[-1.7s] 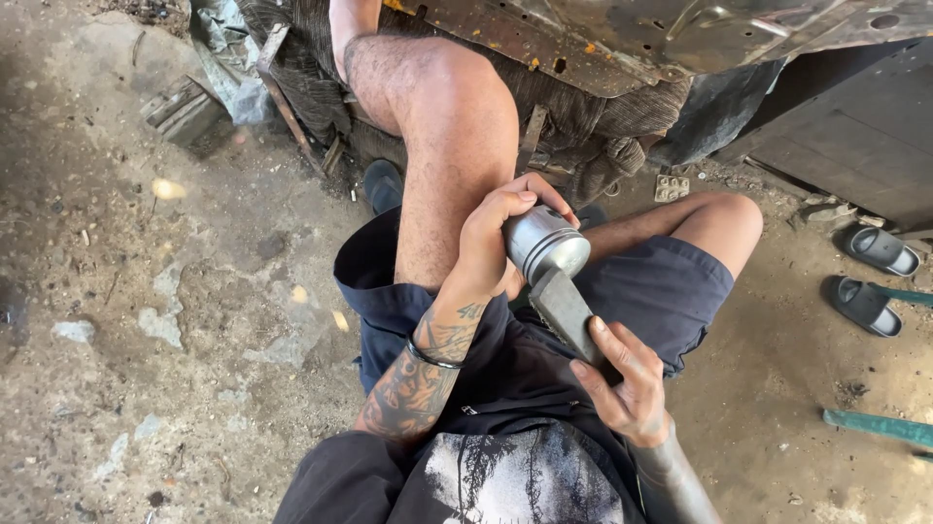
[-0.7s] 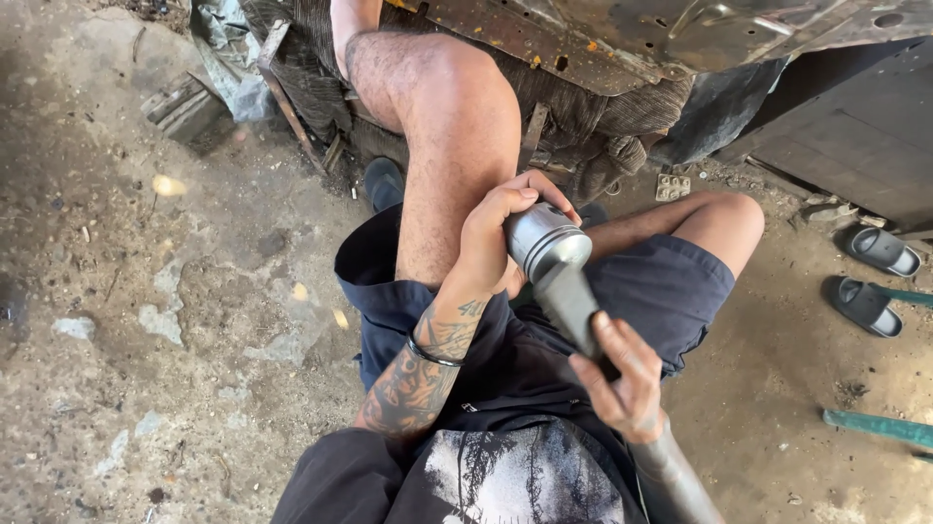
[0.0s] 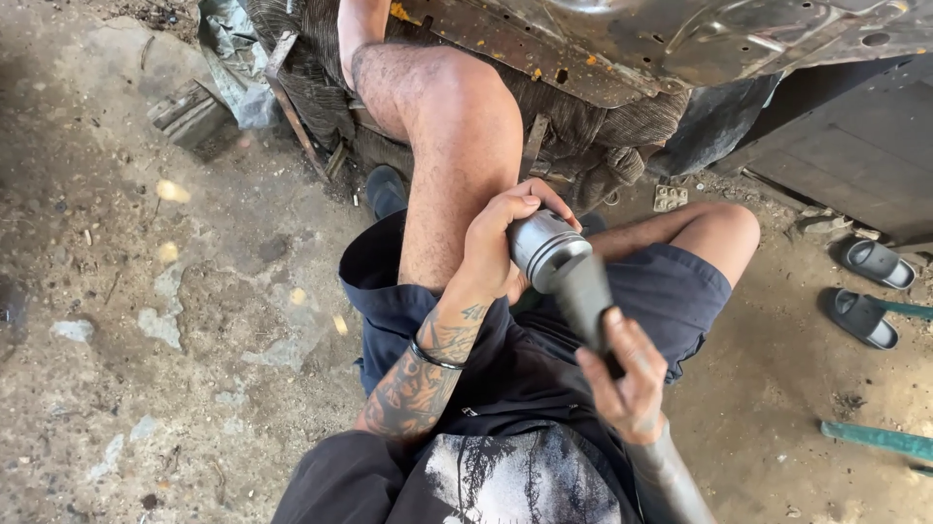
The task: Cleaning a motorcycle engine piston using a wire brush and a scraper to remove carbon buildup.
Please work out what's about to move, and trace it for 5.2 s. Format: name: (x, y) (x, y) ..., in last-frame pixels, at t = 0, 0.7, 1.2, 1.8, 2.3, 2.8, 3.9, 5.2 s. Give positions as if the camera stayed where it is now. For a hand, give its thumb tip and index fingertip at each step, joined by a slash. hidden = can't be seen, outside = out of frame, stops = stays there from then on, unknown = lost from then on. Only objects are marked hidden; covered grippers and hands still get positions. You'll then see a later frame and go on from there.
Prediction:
silver engine piston: (548, 250) (547, 253) (548, 253) (549, 249) (549, 251) (549, 253) (546, 248) (454, 195)
long flat metal scraper: (592, 311) (608, 302) (601, 309) (589, 320) (600, 314) (606, 309) hidden (918, 395)
left hand: (535, 208)/(562, 219) (536, 205)/(564, 212) (536, 206)/(564, 214) (536, 206)/(562, 219) (537, 207)/(565, 222) (535, 208)/(564, 221) (533, 200)/(564, 207) (401, 188)/(435, 159)
right hand: (585, 354)/(615, 317) (595, 343)/(621, 309) (591, 345)/(611, 314) (585, 360)/(614, 330) (590, 355)/(624, 323) (595, 352)/(626, 312) (586, 356)/(606, 318) outside

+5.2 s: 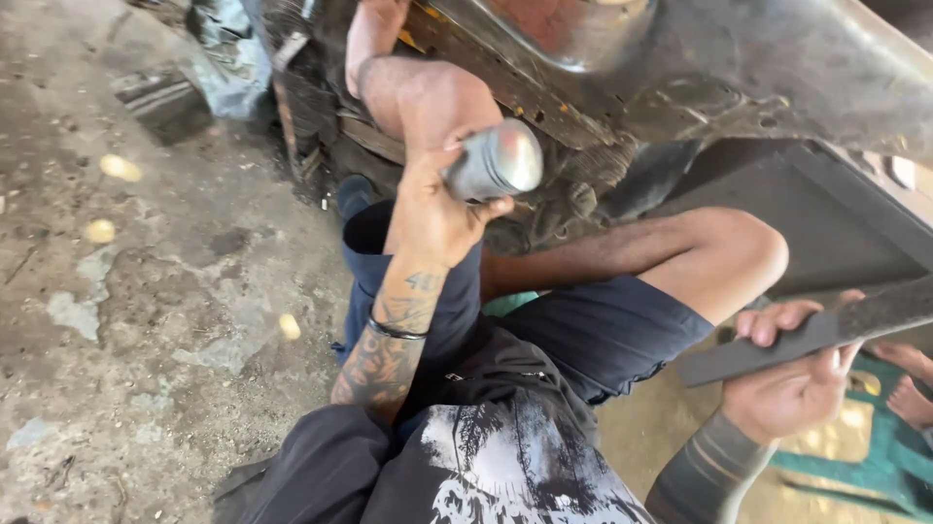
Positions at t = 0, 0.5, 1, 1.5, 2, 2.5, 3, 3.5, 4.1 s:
silver engine piston: (496, 162) (483, 130) outside (539, 9) outside outside outside outside outside
long flat metal scraper: (809, 335) (824, 200) outside outside outside outside outside outside outside
left hand: (457, 148)/(482, 132) (447, 106)/(491, 119) outside outside outside outside outside outside outside
right hand: (831, 351)/(848, 297) (819, 241)/(813, 171) outside outside outside outside outside outside outside

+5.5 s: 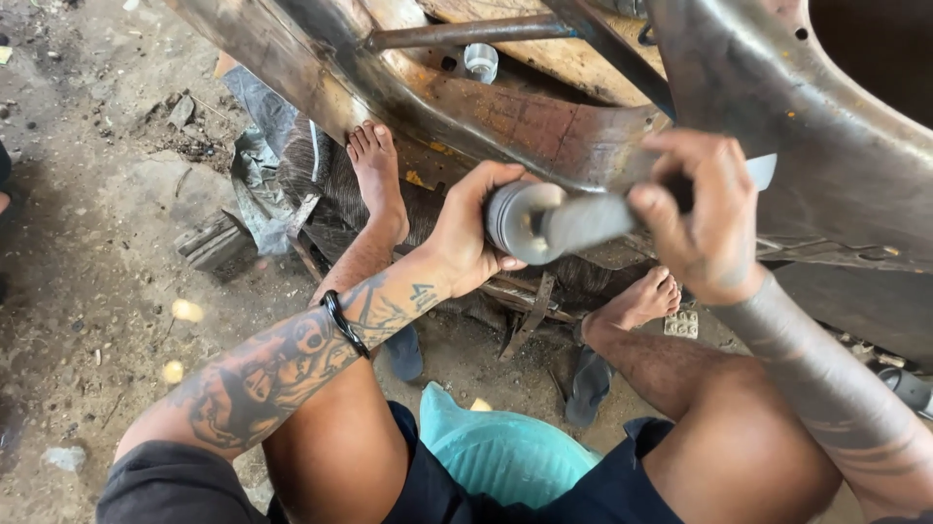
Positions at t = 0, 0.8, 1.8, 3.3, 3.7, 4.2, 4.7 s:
long flat metal scraper: (656, 202) (647, 194) (630, 222) (657, 214) (642, 220) (630, 222) (624, 226)
left hand: (516, 169)/(549, 201) (510, 173)/(542, 195) (507, 171)/(536, 194) (512, 185)/(555, 199) (507, 186)/(543, 209) (504, 180)/(538, 201) (503, 182)/(526, 193)
right hand: (642, 206)/(649, 144) (632, 193)/(642, 137) (587, 247)/(602, 181) (618, 239)/(644, 191) (602, 262)/(618, 192) (582, 260)/(602, 192) (557, 256)/(586, 191)

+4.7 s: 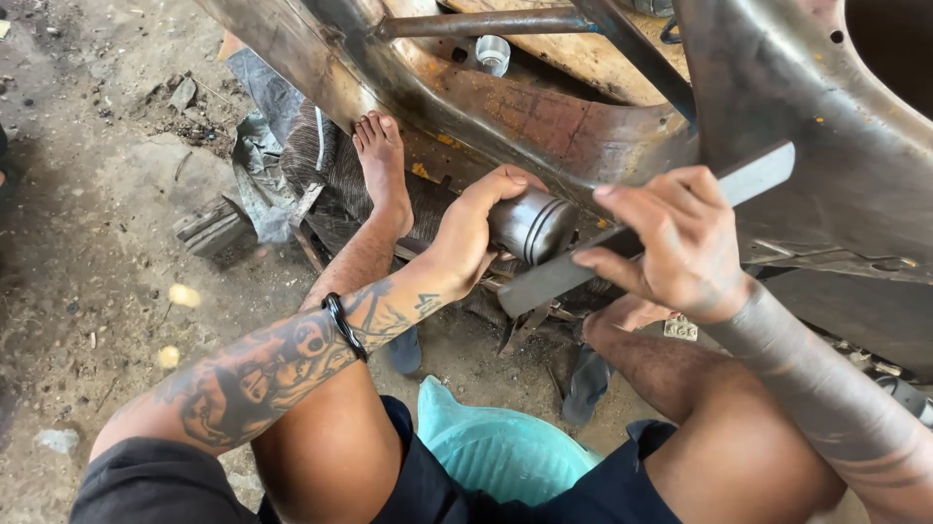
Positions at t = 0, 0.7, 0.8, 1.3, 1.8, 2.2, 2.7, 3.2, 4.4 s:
long flat metal scraper: (646, 230) (677, 197) (647, 235) (662, 218) (671, 193) (636, 239) (651, 217) (658, 192) (733, 156)
left hand: (519, 181)/(542, 193) (525, 190)/(548, 206) (526, 200)/(551, 211) (522, 190)/(560, 201) (522, 187)/(559, 199) (533, 193)/(568, 207) (517, 186)/(555, 198) (523, 197)/(561, 212) (531, 194)/(566, 182)
right hand: (574, 259)/(608, 193) (649, 199)/(687, 126) (599, 270)/(622, 194) (620, 244)/(643, 200) (593, 256)/(627, 204) (582, 262)/(615, 187) (621, 221)/(642, 197) (658, 174)/(663, 125) (782, 116)/(717, 110)

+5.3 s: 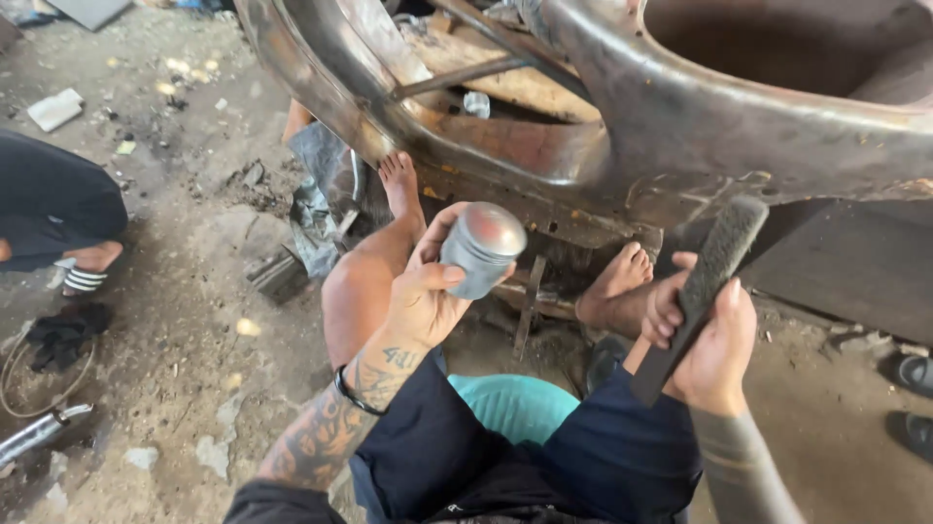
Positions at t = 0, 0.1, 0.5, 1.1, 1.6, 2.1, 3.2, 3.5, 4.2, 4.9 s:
silver engine piston: (480, 249) (455, 261) (501, 321) (488, 327) (469, 331) (470, 334) (476, 340) (453, 334) (472, 339) (480, 341)
long flat metal scraper: (700, 298) (697, 332) (614, 431) (556, 449) (518, 383) (511, 348) (522, 340) (508, 431) (524, 396) (532, 341)
left hand: (464, 274)/(470, 213) (440, 286)/(446, 219) (492, 358)/(467, 302) (456, 312)/(477, 304) (437, 295)/(465, 305) (441, 298)/(467, 308) (453, 308)/(476, 314) (426, 304)/(444, 309) (444, 307)/(465, 311) (455, 309)/(480, 315)
right hand: (732, 282)/(672, 260) (732, 320)/(674, 293) (642, 406)/(594, 394) (548, 460)/(575, 405) (510, 403)/(526, 359) (507, 370)/(520, 318) (515, 356)/(530, 315) (506, 461)/(516, 417) (519, 430)/(534, 384) (526, 365)/(545, 319)

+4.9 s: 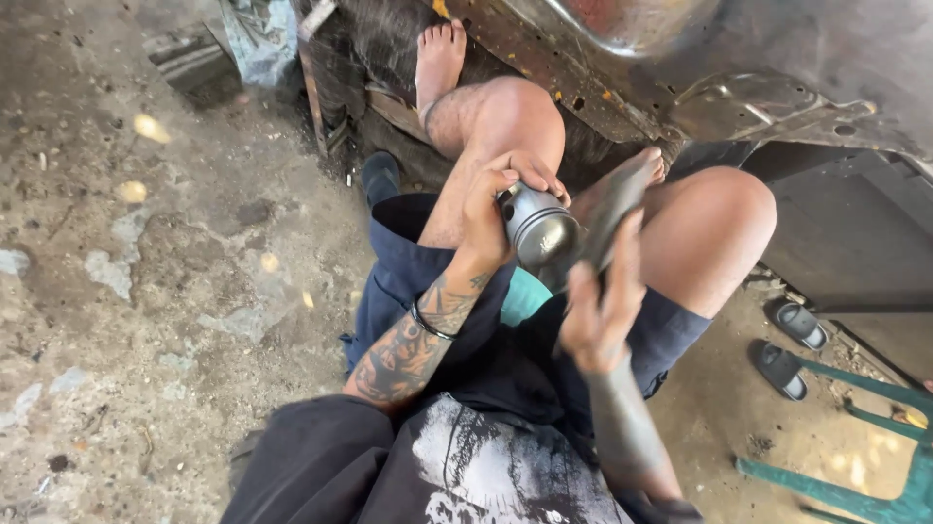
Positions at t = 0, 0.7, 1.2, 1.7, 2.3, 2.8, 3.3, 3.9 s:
long flat metal scraper: (605, 240) (562, 320) (549, 307) (570, 302) (586, 272) (579, 280) (586, 274) (579, 280)
left hand: (517, 177)/(544, 193) (498, 169)/(527, 182) (502, 177)/(529, 185) (527, 185)/(551, 193) (548, 192)/(563, 197) (542, 187)/(560, 194) (548, 191)/(567, 199) (547, 191)/(566, 199)
right hand: (587, 265)/(634, 218) (545, 349)/(584, 316) (537, 335)/(565, 292) (561, 320)/(595, 278) (576, 280)/(618, 236) (565, 295)/(613, 258) (573, 300)/(608, 268) (574, 295)/(619, 263)

